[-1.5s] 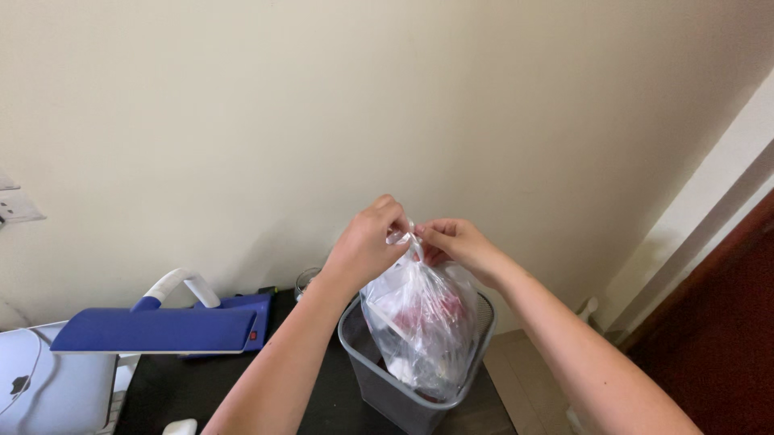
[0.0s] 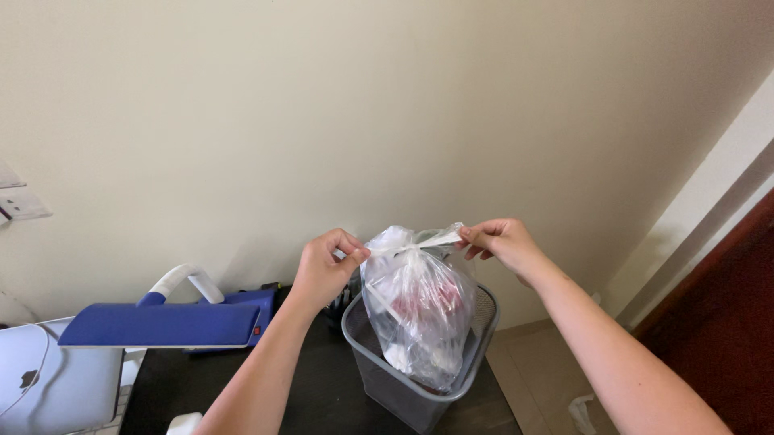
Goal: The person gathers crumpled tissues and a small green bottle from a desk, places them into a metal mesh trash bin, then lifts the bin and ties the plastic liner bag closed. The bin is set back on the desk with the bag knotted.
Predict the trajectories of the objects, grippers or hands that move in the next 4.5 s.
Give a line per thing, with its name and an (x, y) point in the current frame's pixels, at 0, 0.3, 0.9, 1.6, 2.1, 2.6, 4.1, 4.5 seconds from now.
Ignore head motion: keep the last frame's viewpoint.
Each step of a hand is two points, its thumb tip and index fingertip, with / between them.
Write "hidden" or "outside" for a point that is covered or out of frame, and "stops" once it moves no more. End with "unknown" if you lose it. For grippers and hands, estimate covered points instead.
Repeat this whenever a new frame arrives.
clear plastic trash bag with rubbish: (418, 309) (418, 313) (424, 314) (421, 315) (419, 291) (395, 281) (318, 389) (323, 420)
left hand: (363, 250)/(353, 259) (371, 250)/(355, 257) (421, 295)/(387, 216) (425, 288)/(398, 250) (411, 267)/(379, 229) (383, 253)/(347, 217) (303, 358)/(258, 312) (321, 383)/(286, 339)
right hand: (463, 230)/(461, 244) (459, 223)/(457, 236) (454, 214)/(458, 229) (444, 219)/(442, 232) (470, 211)/(461, 224) (474, 217)/(464, 229) (439, 244)/(434, 259) (438, 249)/(435, 264)

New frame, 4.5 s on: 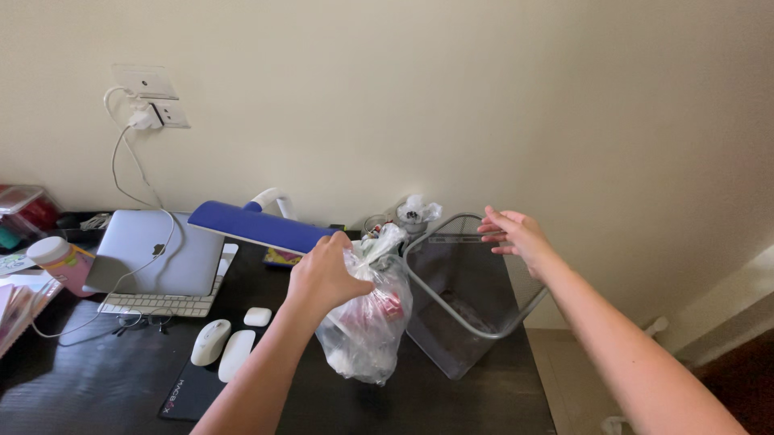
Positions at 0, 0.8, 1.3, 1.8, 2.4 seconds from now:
clear plastic trash bag with rubbish: (364, 317) (374, 323) (381, 331) (378, 341) (379, 340)
left hand: (368, 288)/(346, 248) (380, 301)/(366, 266) (389, 311)/(375, 278) (387, 320)/(373, 286) (392, 318)/(375, 284)
right hand: (491, 208)/(484, 224) (486, 219)/(483, 234) (475, 220)/(472, 235) stops

